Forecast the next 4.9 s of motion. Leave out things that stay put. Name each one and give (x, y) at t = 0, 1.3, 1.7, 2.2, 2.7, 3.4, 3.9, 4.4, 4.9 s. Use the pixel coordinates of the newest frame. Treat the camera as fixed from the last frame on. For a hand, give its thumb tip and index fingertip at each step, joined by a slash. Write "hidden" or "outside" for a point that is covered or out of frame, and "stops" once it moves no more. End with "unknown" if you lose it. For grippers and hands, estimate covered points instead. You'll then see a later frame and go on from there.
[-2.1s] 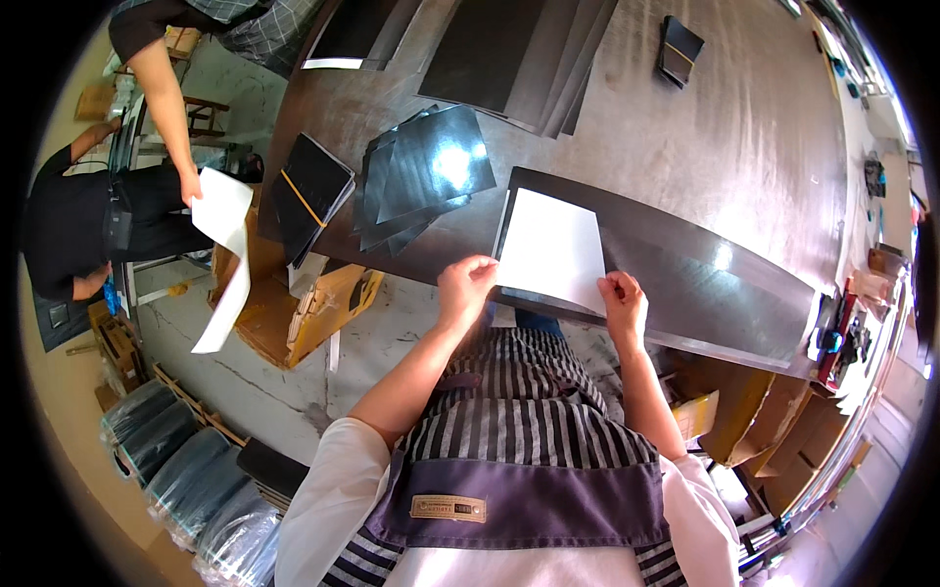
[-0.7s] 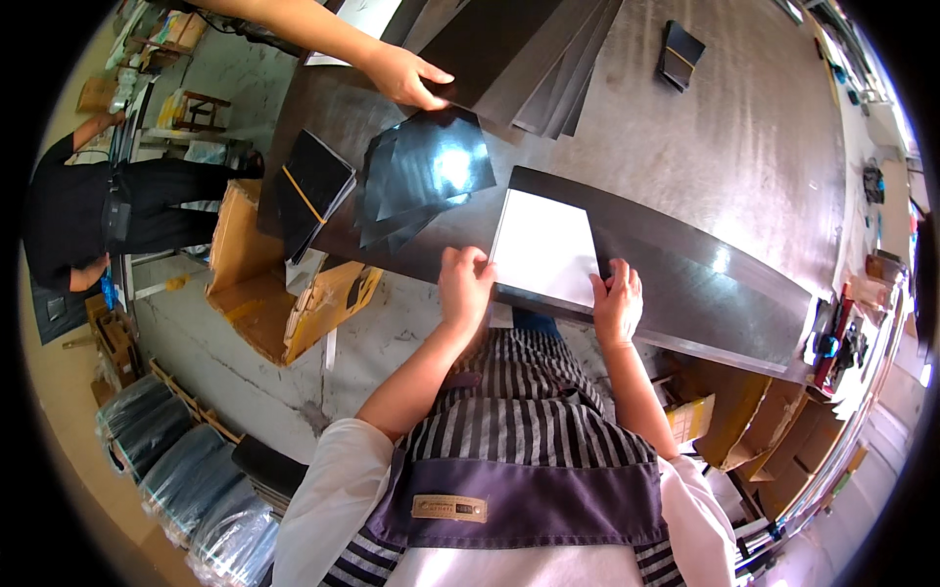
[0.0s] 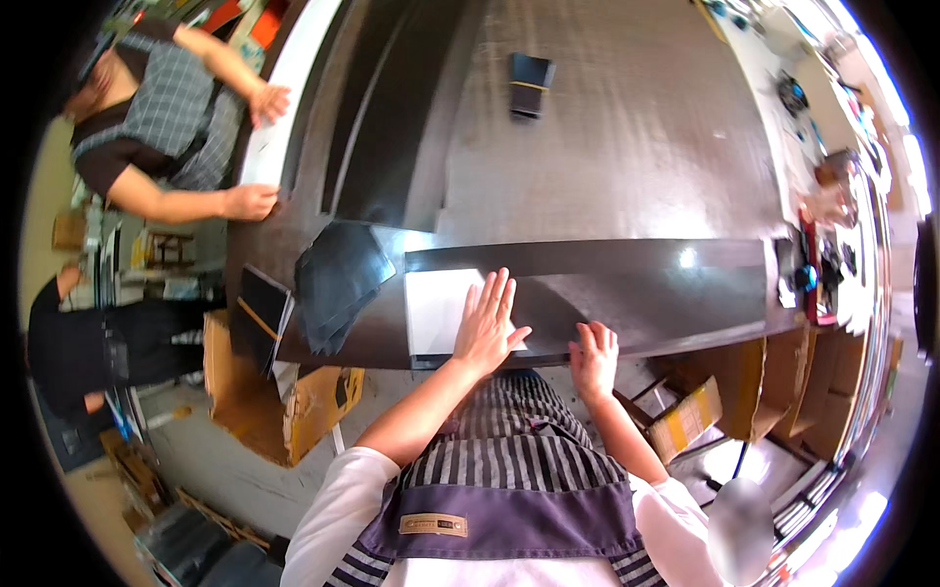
narrow white-backed black strip: hidden (780, 262) (798, 263) (766, 292) (765, 282) stops
left hand: (528, 329)/(508, 280) (723, 323)/(728, 311) (763, 305)/(762, 289) (734, 305)/(732, 304) (736, 292)/(732, 279) (731, 292)/(729, 277) (737, 293)/(736, 273) (738, 292)/(744, 269) (497, 295)/(492, 277)
right hand: (576, 346)/(582, 326) (771, 286)/(778, 292) (784, 289)/(788, 292) (755, 321)/(754, 318) (753, 307)/(757, 305) (752, 308)/(756, 307) (750, 308)/(755, 306) (750, 311)/(747, 297) (628, 241)/(616, 232)

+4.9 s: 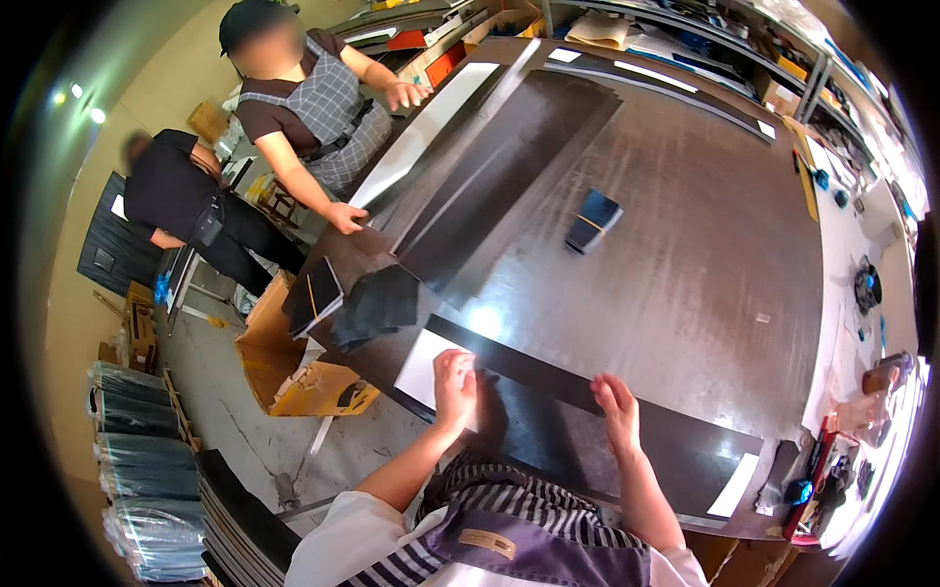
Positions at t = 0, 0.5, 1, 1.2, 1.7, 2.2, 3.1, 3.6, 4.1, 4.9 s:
long glossy black sheet: hidden (503, 181) (511, 184) (512, 186) (511, 180) (594, 292) (639, 310) (605, 431) (547, 410) (535, 401)
long glossy black sheet: hidden hidden hidden hidden (479, 184) (623, 264) (649, 274) (651, 304) stops
left hand: (472, 375)/(473, 359) (411, 279)/(411, 267) (452, 242)/(429, 231) (457, 248)/(440, 243) (464, 242)/(469, 237) (492, 220)/(514, 221) (515, 280)/(514, 285) (391, 395)/(387, 377) (418, 381)/(412, 370) (393, 362)/(392, 349)
right hand: (604, 387)/(603, 376) (520, 252)/(523, 262) (509, 250)/(512, 258) (506, 259)/(515, 259) (534, 258)/(541, 248) (720, 378)/(717, 348) (683, 379)/(691, 347) (608, 492)/(613, 464) (586, 474)/(600, 459) (442, 341)/(455, 332)

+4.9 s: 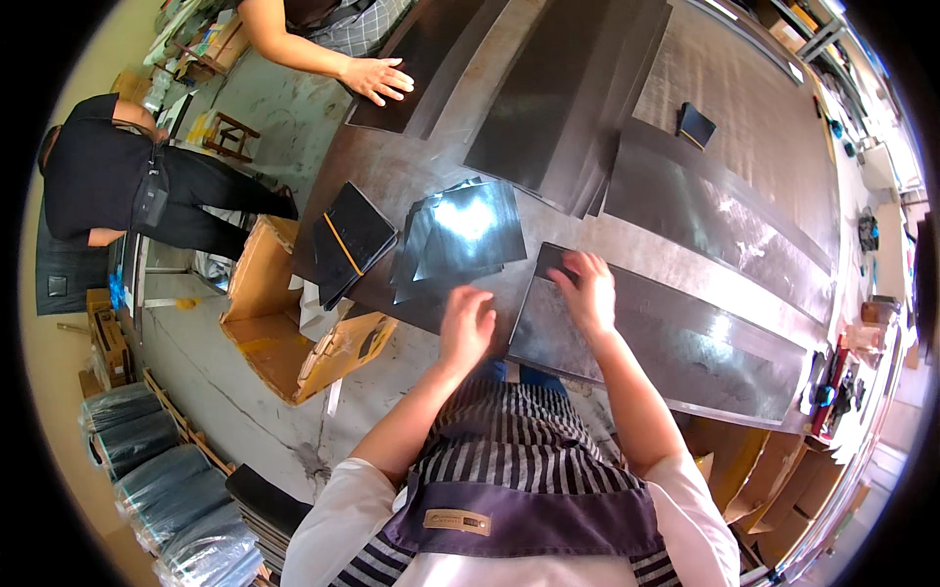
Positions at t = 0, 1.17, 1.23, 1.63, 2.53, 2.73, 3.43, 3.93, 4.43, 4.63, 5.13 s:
square sheet, white-backed black: (463, 235) (536, 338) (542, 337) (555, 349) (564, 319) stops
left hand: (488, 312)/(486, 296) (516, 357)/(522, 342) (516, 353)/(517, 338) (516, 359)/(513, 353) (521, 314)/(517, 306) (521, 314)/(517, 307) (523, 316)/(517, 310) (441, 284)/(438, 269) (443, 290)/(444, 270) (444, 287)/(442, 267) (451, 292)/(447, 270)
right hand: (554, 276)/(568, 264) (576, 364)/(578, 344) (584, 367)/(587, 354) (593, 372)/(597, 369) (601, 341)/(612, 321) (600, 342)/(612, 322) (598, 344)/(612, 321) (564, 322)/(573, 300) (489, 254)/(507, 234) (492, 252)/(507, 236) (487, 251)/(497, 240)

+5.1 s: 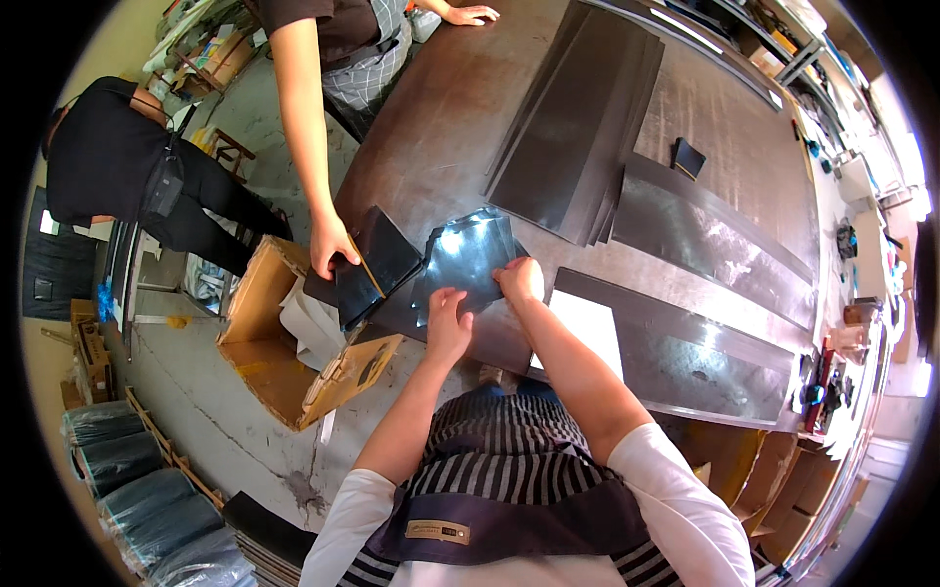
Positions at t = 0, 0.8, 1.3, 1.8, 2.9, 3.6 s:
square sheet, white-backed black: (470, 261) (466, 250) (382, 248) (594, 309) (656, 234) (650, 240)
left hand: (468, 315)/(464, 294) (492, 283)/(465, 265) (389, 267)/(390, 271) (558, 316)/(557, 313) (616, 231)/(611, 230) (613, 234)/(607, 231)
right hand: (502, 276)/(509, 266) (496, 245)/(498, 245) (502, 255)/(526, 233) (615, 326)/(610, 317) (676, 245)/(680, 235) (668, 250)/(675, 241)

